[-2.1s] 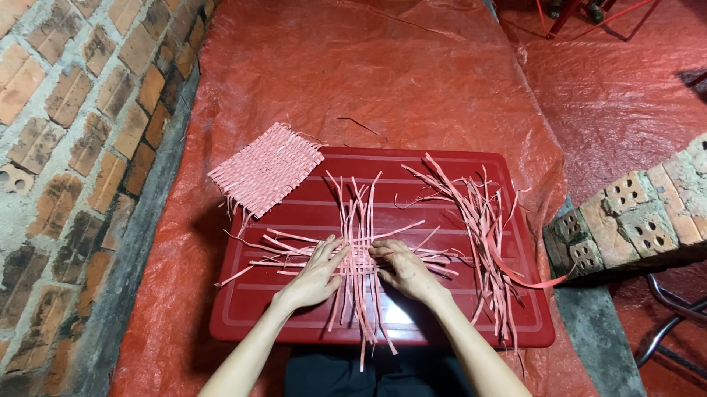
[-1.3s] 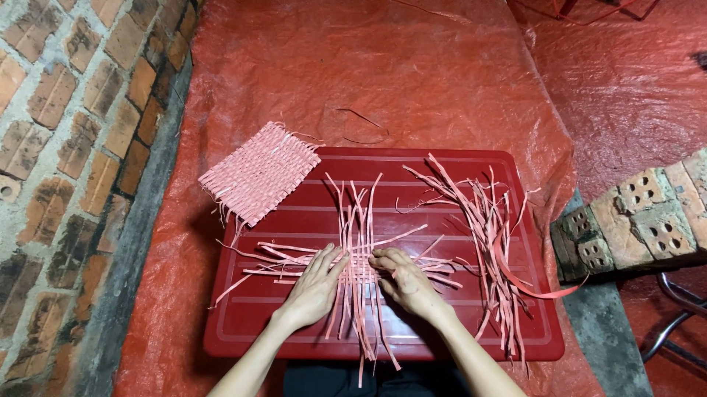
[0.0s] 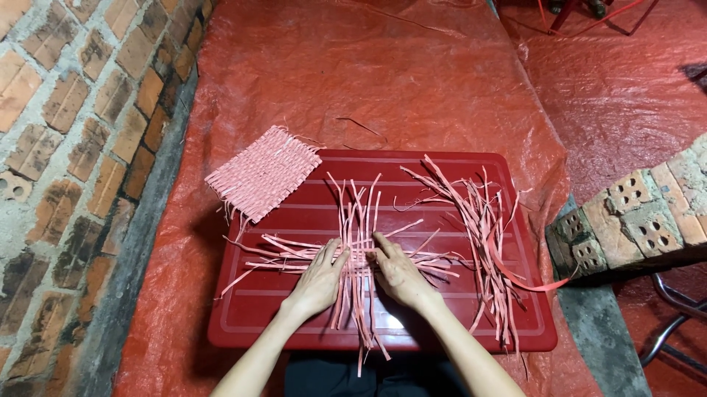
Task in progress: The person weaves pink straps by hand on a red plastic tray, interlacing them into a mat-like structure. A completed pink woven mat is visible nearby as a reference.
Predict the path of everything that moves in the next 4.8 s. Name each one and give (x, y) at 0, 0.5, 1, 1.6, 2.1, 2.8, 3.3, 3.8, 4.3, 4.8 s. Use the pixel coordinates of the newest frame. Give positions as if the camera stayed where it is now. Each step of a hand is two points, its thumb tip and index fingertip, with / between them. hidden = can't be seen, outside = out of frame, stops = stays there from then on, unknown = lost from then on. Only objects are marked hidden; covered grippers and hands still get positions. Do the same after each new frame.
right hand: (380, 279)/(372, 257) (378, 277)/(370, 258) (379, 278)/(367, 249) (386, 275)/(367, 254) (389, 277)/(365, 250) (386, 274)/(366, 247) (383, 269)/(365, 247) (379, 268)/(365, 245) (380, 267)/(362, 248) (384, 263)/(362, 246)

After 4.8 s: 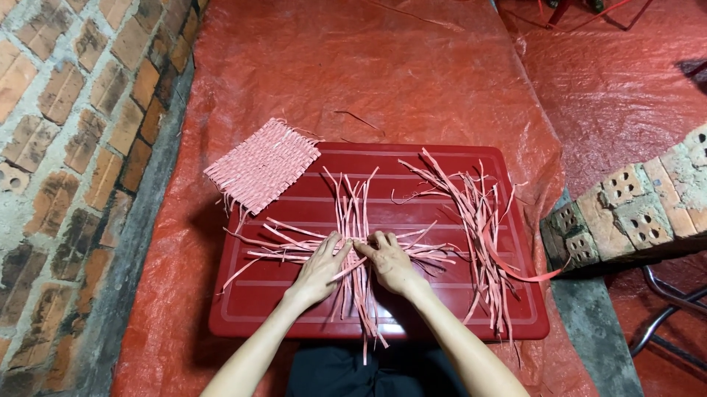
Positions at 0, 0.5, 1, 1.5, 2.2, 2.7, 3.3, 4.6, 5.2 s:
left hand: (329, 280)/(350, 245) (336, 268)/(346, 244) (339, 275)/(347, 254) (338, 270)/(349, 250) (338, 270)/(337, 239) (342, 270)/(338, 237) (341, 272)/(343, 236) (343, 270)/(349, 235) (343, 267)/(352, 236)
right hand: (381, 264)/(359, 248) (376, 268)/(365, 247) (378, 277)/(369, 250) (380, 269)/(369, 239) stops

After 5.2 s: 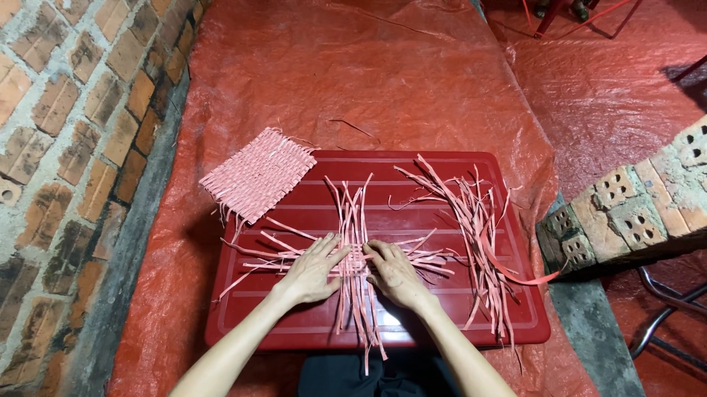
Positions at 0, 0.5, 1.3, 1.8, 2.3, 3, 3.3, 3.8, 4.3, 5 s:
left hand: (339, 282)/(349, 251) (341, 279)/(350, 245) (334, 282)/(344, 268) (350, 272)/(349, 252) (352, 273)/(352, 251) (353, 272)/(357, 250) (350, 275)/(357, 251) (345, 272)/(355, 246) stops
right hand: (369, 281)/(363, 248) (368, 277)/(366, 242) (426, 289)/(418, 270) (366, 283)/(362, 260) (383, 273)/(377, 256) (378, 275)/(371, 249) stops

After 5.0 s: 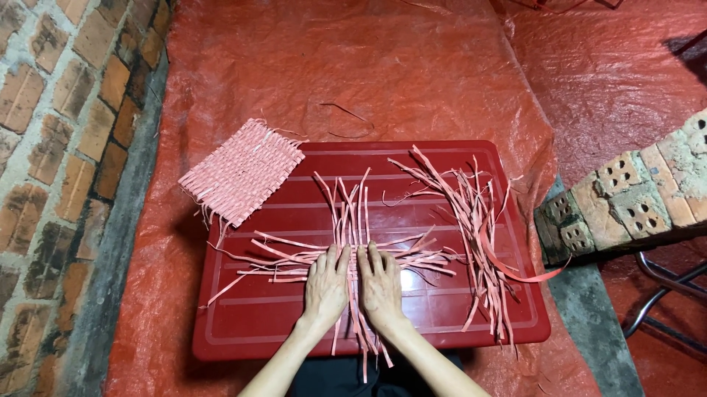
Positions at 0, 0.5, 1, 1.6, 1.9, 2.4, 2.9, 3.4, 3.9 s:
left hand: (341, 274)/(347, 245) (342, 275)/(347, 246) (344, 272)/(347, 245) (333, 270)/(343, 250) (355, 270)/(358, 246) stops
right hand: (369, 279)/(362, 248) (361, 276)/(358, 247) (392, 282)/(382, 258) (389, 292)/(380, 276) (391, 300)/(380, 265) (367, 276)/(366, 240) stops

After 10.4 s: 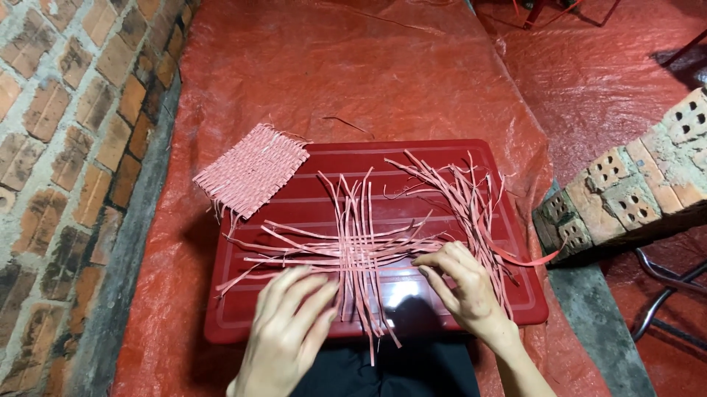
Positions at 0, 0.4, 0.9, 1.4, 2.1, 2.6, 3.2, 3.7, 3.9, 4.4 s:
partly woven pink strap lattice: (357, 253) (357, 253) (357, 253) (357, 253) (353, 268) (354, 270) (358, 267) stops
single pink strap: (370, 262) (348, 268) (261, 282) (303, 285) (311, 257) (335, 239) (337, 229) (339, 230) (345, 232) (355, 226)
left hand: (332, 311)/(332, 288) (311, 277)/(311, 261) (285, 272)/(290, 266) (315, 311)/(323, 305) (306, 305)/(319, 291) (327, 240)/(338, 237) (331, 229)/(340, 227) (334, 230)/(342, 230) (339, 232)/(348, 233) (367, 234)/(359, 228)
right hand: (422, 270)/(417, 264) (419, 268)/(412, 259) (412, 263)/(421, 232) (376, 288)/(366, 274) (373, 278)/(362, 264) (387, 277)/(374, 268) (357, 281)/(344, 259) (349, 285)/(339, 262) stops

